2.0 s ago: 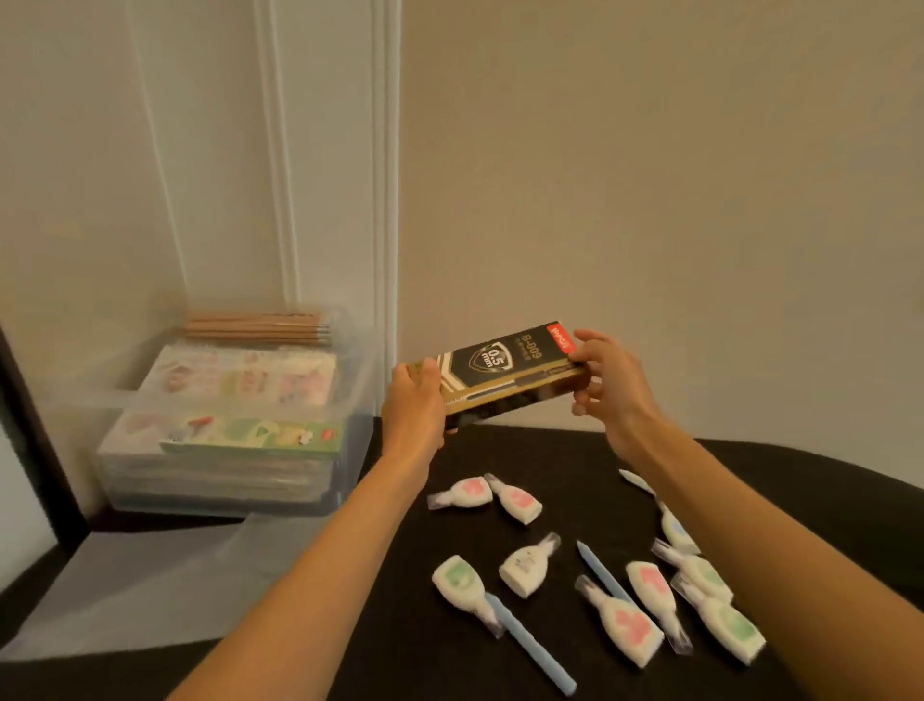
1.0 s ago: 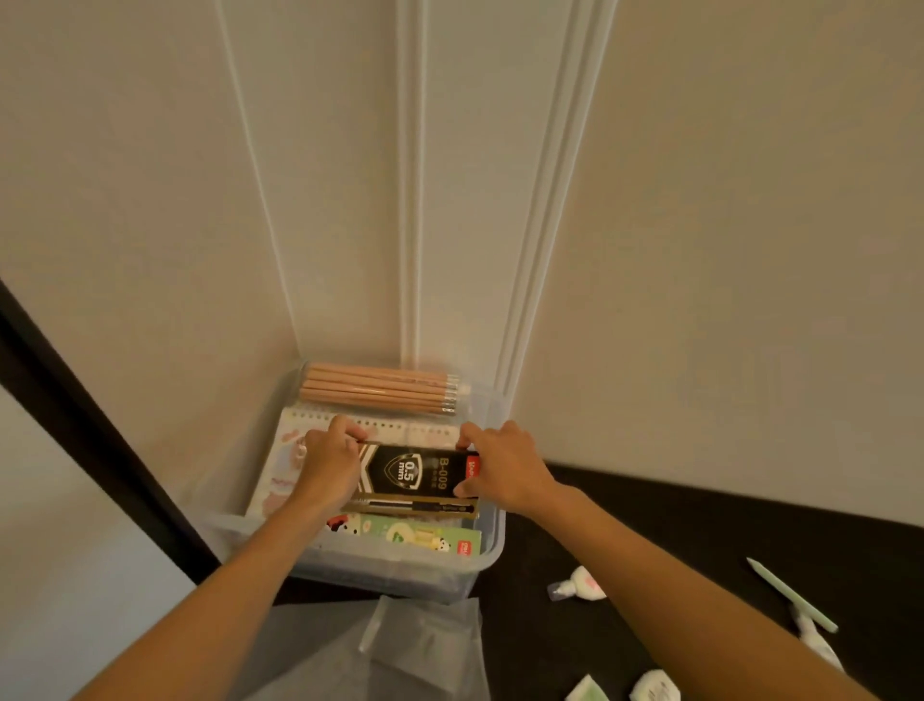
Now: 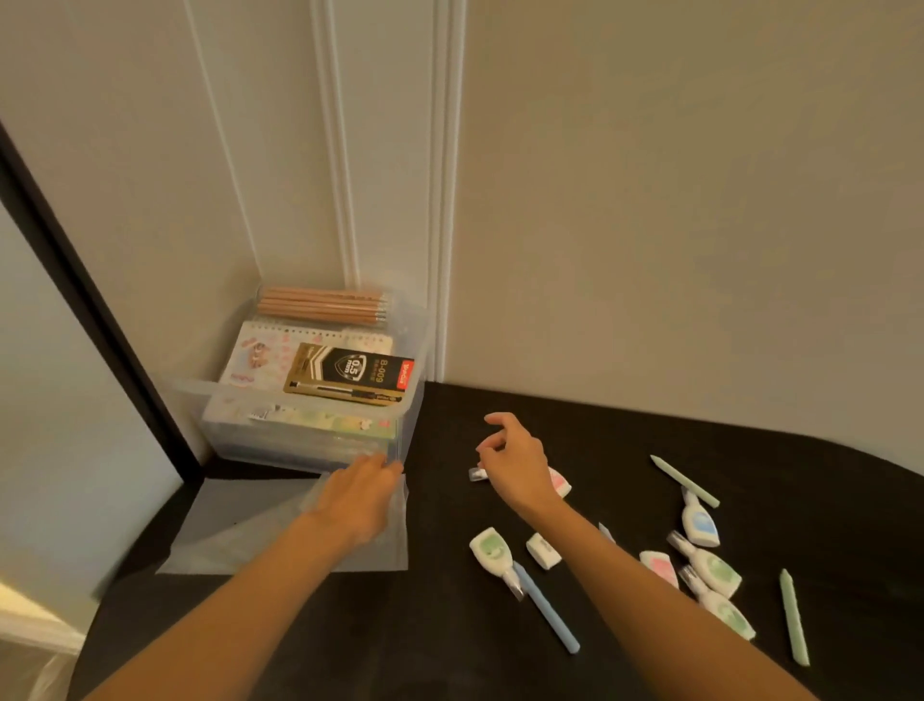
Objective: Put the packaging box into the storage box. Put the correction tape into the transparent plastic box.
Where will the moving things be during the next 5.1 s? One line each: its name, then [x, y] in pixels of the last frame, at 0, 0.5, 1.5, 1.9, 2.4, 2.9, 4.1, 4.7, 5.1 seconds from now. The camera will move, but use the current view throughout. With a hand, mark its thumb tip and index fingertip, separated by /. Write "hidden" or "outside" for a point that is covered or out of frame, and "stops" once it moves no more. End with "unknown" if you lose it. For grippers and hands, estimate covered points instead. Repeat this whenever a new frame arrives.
small transparent plastic box: [318, 496] [334, 490] [602, 635] [569, 636] [560, 631] [488, 595] [523, 619] [557, 619] [535, 613]
blue pen-shaped correction tape: [547, 608] [547, 608] [547, 608] [547, 608] [547, 608] [547, 579] [553, 582] [584, 580] [566, 573]
blue pen-shaped correction tape: [606, 533] [606, 533] [606, 533] [606, 533] [606, 533] [606, 533] [606, 533] [604, 545] [637, 535]
left hand: [381, 496]/[403, 455] [375, 510]/[405, 476] [574, 658]/[590, 636] [604, 644]/[600, 561] [574, 650]/[584, 566] [549, 603]/[527, 526] [585, 627]/[561, 553] [622, 610]/[592, 542] [602, 602]/[570, 540]
right hand: [485, 445]/[483, 412] [484, 484]/[486, 450] [607, 613]/[591, 608] [582, 610]/[566, 616] [577, 597]/[559, 599] [566, 619]/[570, 613] [663, 580]/[631, 565] [624, 587]/[631, 574] [698, 570]/[691, 555]

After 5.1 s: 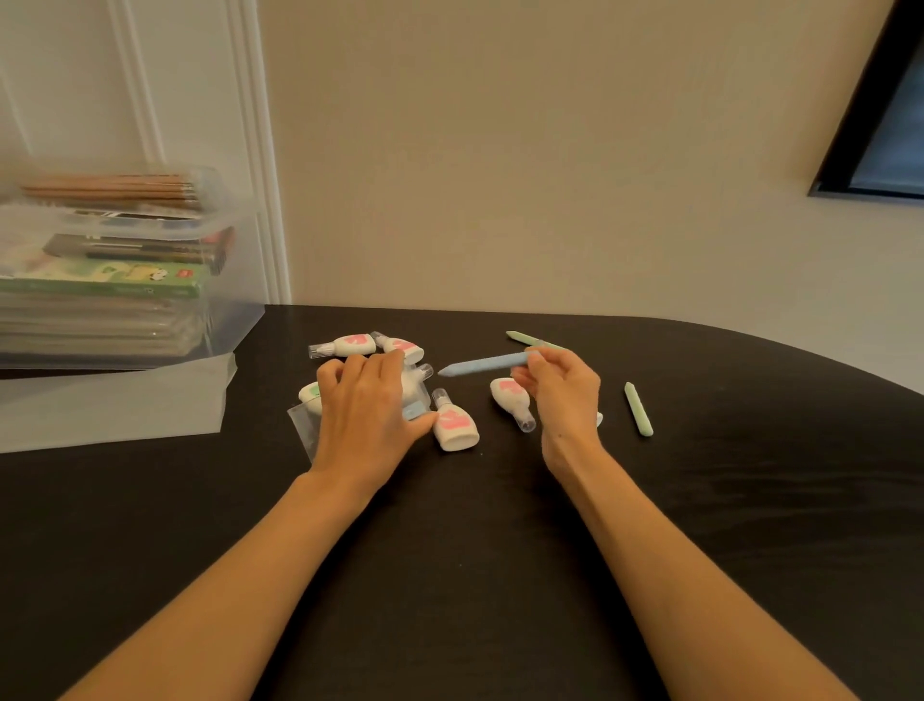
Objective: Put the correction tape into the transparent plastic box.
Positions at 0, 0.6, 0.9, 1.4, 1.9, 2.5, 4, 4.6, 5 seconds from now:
small transparent plastic box: [364, 412] [377, 402] [418, 397] [462, 401] [463, 401] [459, 372] [452, 401] [449, 427] [447, 424]
blue pen-shaped correction tape: [414, 411] [431, 409] [465, 403] [517, 407] [519, 409] [509, 375] [507, 405] [500, 431] [499, 425]
blue pen-shaped correction tape: [485, 364] [434, 390] [459, 390] [508, 395] [513, 398] [503, 366] [499, 396] [492, 422] [490, 415]
green pen-shaped correction tape: [638, 409] [638, 409] [638, 409] [628, 396] [571, 365] [503, 353] [495, 385] [486, 411] [484, 406]
green pen-shaped correction tape: [528, 340] [528, 340] [528, 340] [528, 340] [528, 340] [528, 340] [547, 367] [492, 396] [481, 393]
left hand: [443, 399]/[401, 343] [444, 448]/[409, 377] [484, 404]/[450, 324] [536, 400]/[507, 328] [531, 429]/[504, 356] [522, 388]/[492, 321] [534, 395]/[494, 330] [532, 426]/[491, 361] [528, 418]/[481, 364]
right hand: [533, 352]/[526, 344] [471, 362]/[450, 369] [531, 342]/[480, 364] [643, 399]/[645, 400] [590, 360]/[582, 349] [552, 343]/[510, 348] [589, 366]/[583, 358] [536, 377]/[503, 381] [530, 367]/[483, 389]

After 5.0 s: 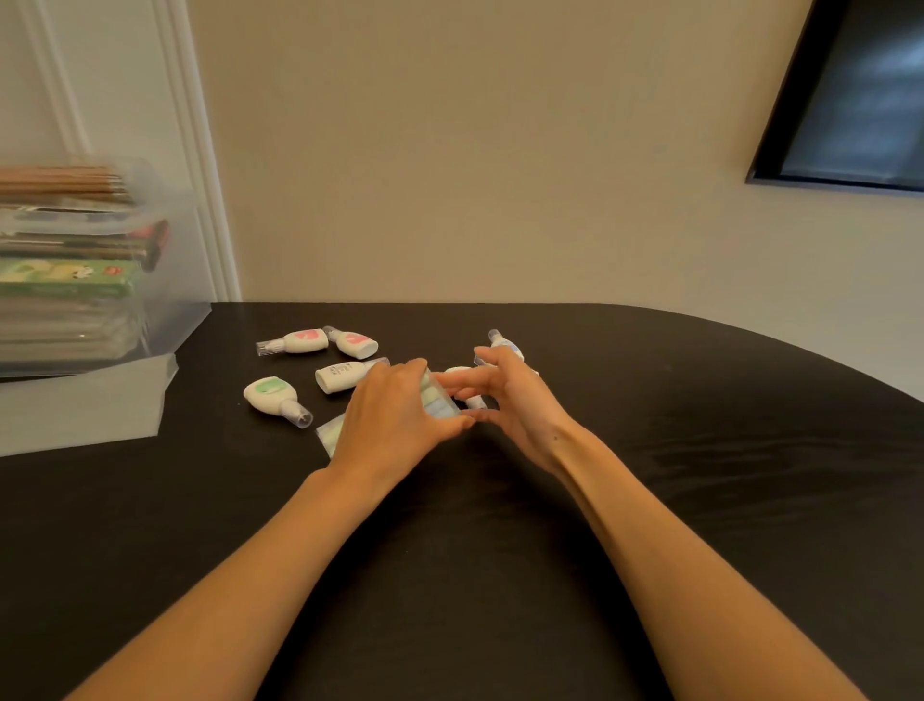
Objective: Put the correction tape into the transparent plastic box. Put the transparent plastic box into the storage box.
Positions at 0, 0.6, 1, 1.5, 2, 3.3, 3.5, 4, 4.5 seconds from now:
small transparent plastic box: [396, 415] [436, 393] [446, 387] [448, 390] [449, 392] [147, 103] [33, 101] outside outside
blue pen-shaped correction tape: [443, 412] [455, 400] [464, 396] [469, 394] [470, 396] [183, 175] [58, 162] outside outside
blue pen-shaped correction tape: [437, 403] [440, 400] [451, 394] [454, 395] [457, 395] [183, 164] [61, 153] outside outside
green pen-shaped correction tape: [432, 395] [425, 403] [436, 396] [441, 396] [442, 396] [184, 152] [69, 143] outside outside
green pen-shaped correction tape: [427, 382] [411, 400] [421, 354] [423, 359] [425, 358] [189, 149] [80, 149] outside outside
left hand: [476, 404]/[429, 353] [424, 342]/[389, 293] [443, 348]/[409, 335] [449, 352]/[435, 337] [444, 357]/[433, 330] [140, 133]/[134, 126] [12, 115]/[28, 112] outside outside
right hand: [477, 354]/[432, 378] [464, 347]/[438, 364] [472, 331]/[464, 335] [472, 326]/[453, 326] [459, 333]/[457, 339] [203, 147]/[201, 135] [99, 160]/[106, 152] outside outside

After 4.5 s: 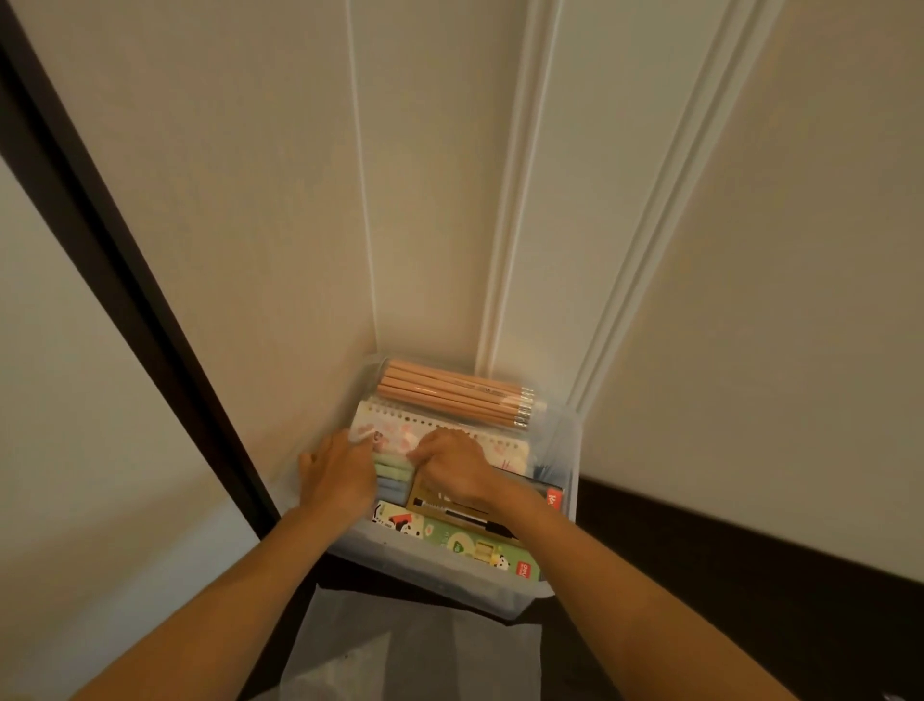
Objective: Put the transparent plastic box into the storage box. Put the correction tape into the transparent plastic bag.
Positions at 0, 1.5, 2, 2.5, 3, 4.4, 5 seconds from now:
small transparent plastic box: [391, 477] [372, 524] stops
translucent plastic bag: [411, 653] outside outside outside outside outside outside
left hand: [371, 468]/[376, 421] outside outside outside outside outside outside
right hand: [428, 463]/[413, 464] outside outside outside outside outside outside

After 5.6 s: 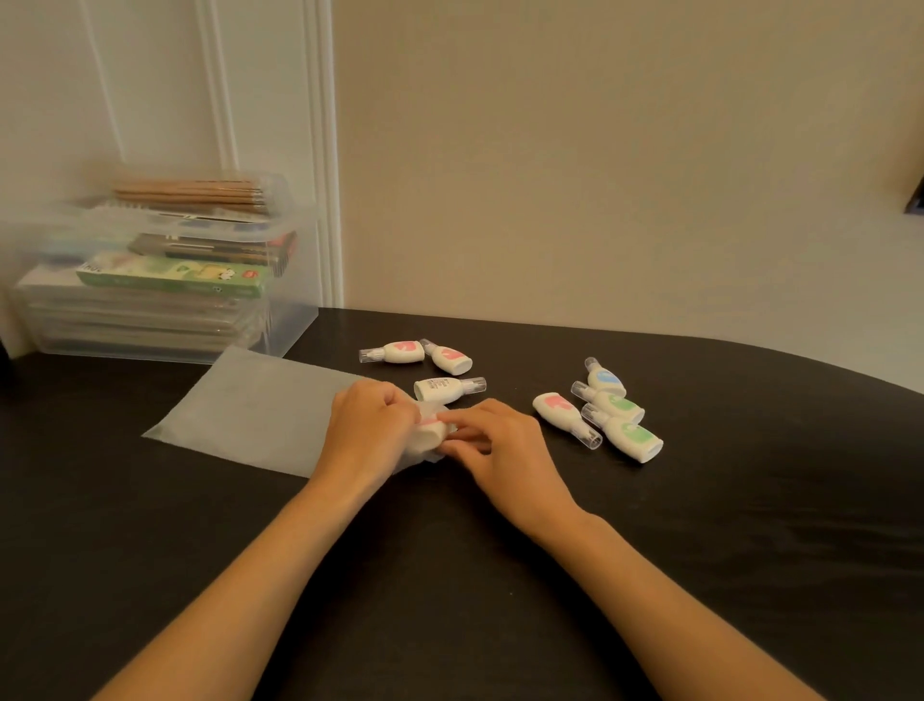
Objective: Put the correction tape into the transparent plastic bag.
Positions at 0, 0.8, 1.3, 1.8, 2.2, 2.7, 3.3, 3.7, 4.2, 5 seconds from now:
translucent plastic bag: [286, 415] [275, 424] [306, 413] [301, 413] [382, 393] [382, 396] [370, 383] [370, 380] [310, 402] [303, 384]
white correction tape with green label: hidden hidden hidden hidden [446, 405] [449, 415] [429, 400] [423, 398] [402, 392] [371, 383]
white correction tape with pink label: [426, 434] [422, 424] [407, 435] [413, 431] [415, 433] [440, 444] [434, 427] [425, 433] hidden hidden
white correction tape with pink label: [563, 415] [563, 415] [563, 415] [563, 415] [563, 415] [560, 416] [510, 405] [479, 422] [441, 418] [424, 406]
left hand: [405, 403]/[412, 423] [432, 434]/[416, 428] [411, 440]/[427, 451] [421, 439]/[424, 419] [433, 430]/[422, 408] [458, 437]/[442, 411] [411, 402]/[409, 385] [412, 406]/[407, 402] [412, 412]/[413, 422] [422, 417]/[400, 406]
right hand: [441, 437]/[429, 400] [431, 427]/[430, 409] [463, 420]/[466, 424] [445, 408]/[434, 411] [476, 437]/[477, 451] [526, 399]/[516, 397] [532, 390]/[520, 381] [482, 410]/[486, 408] [444, 432]/[432, 430] [458, 394]/[449, 400]

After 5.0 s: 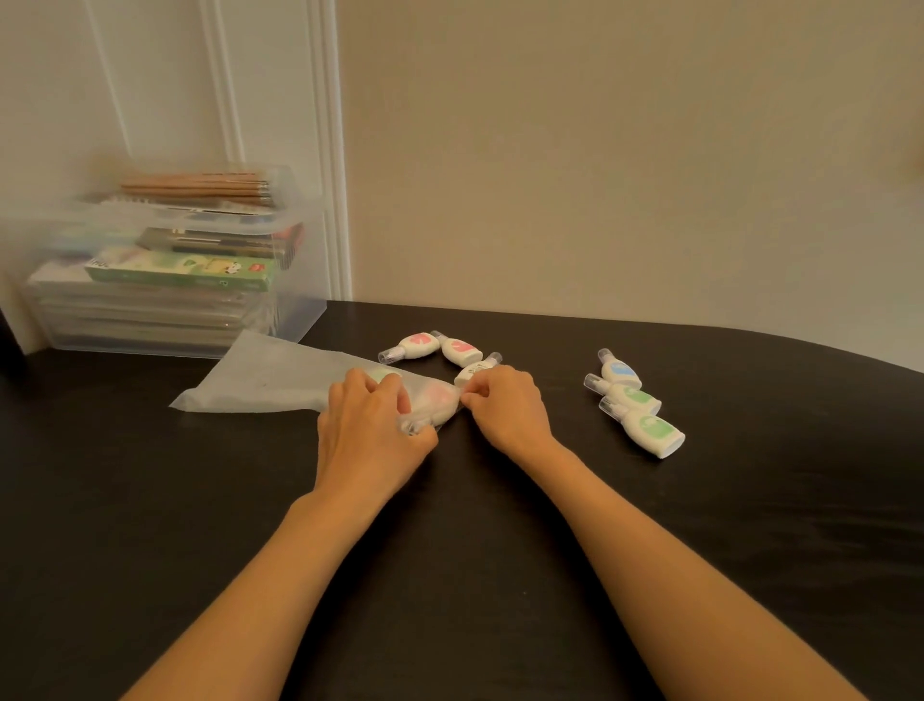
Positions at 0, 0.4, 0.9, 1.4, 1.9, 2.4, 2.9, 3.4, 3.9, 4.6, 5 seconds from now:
translucent plastic bag: [310, 379] [421, 379] [450, 386] [438, 394] [432, 398] [440, 396] [432, 393] [413, 380] [423, 384] [442, 397] [439, 389]
white correction tape with green label: [380, 377] [433, 382] [459, 391] hidden hidden hidden hidden hidden hidden hidden hidden
white correction tape with pink label: hidden [412, 408] [444, 418] hidden hidden hidden hidden hidden hidden hidden hidden
white correction tape with pink label: [433, 400] [455, 409] [483, 423] [468, 439] [477, 442] [476, 423] [483, 419] [480, 410] stops
white correction tape with green label: [650, 432] [650, 432] [650, 432] [650, 432] [650, 432] [626, 429] [512, 447] [482, 447] [455, 447] [440, 431] [447, 433]
left hand: [432, 411]/[409, 400] [445, 410]/[409, 401] [479, 433]/[440, 364] [489, 439]/[446, 399] [487, 446]/[450, 395] [440, 441]/[427, 377] [443, 416]/[427, 402] [440, 426]/[435, 403] [483, 440]/[447, 416] [455, 446]/[417, 373] [469, 442]/[435, 396]
right hand: [468, 388]/[459, 394] [496, 439]/[495, 454] [531, 447]/[535, 473] [513, 461]/[517, 479] [548, 458]/[550, 490] [613, 429]/[617, 408] [506, 461]/[497, 430] [503, 446]/[502, 439] [511, 433]/[516, 428] [518, 458]/[529, 469] [507, 453]/[484, 378]

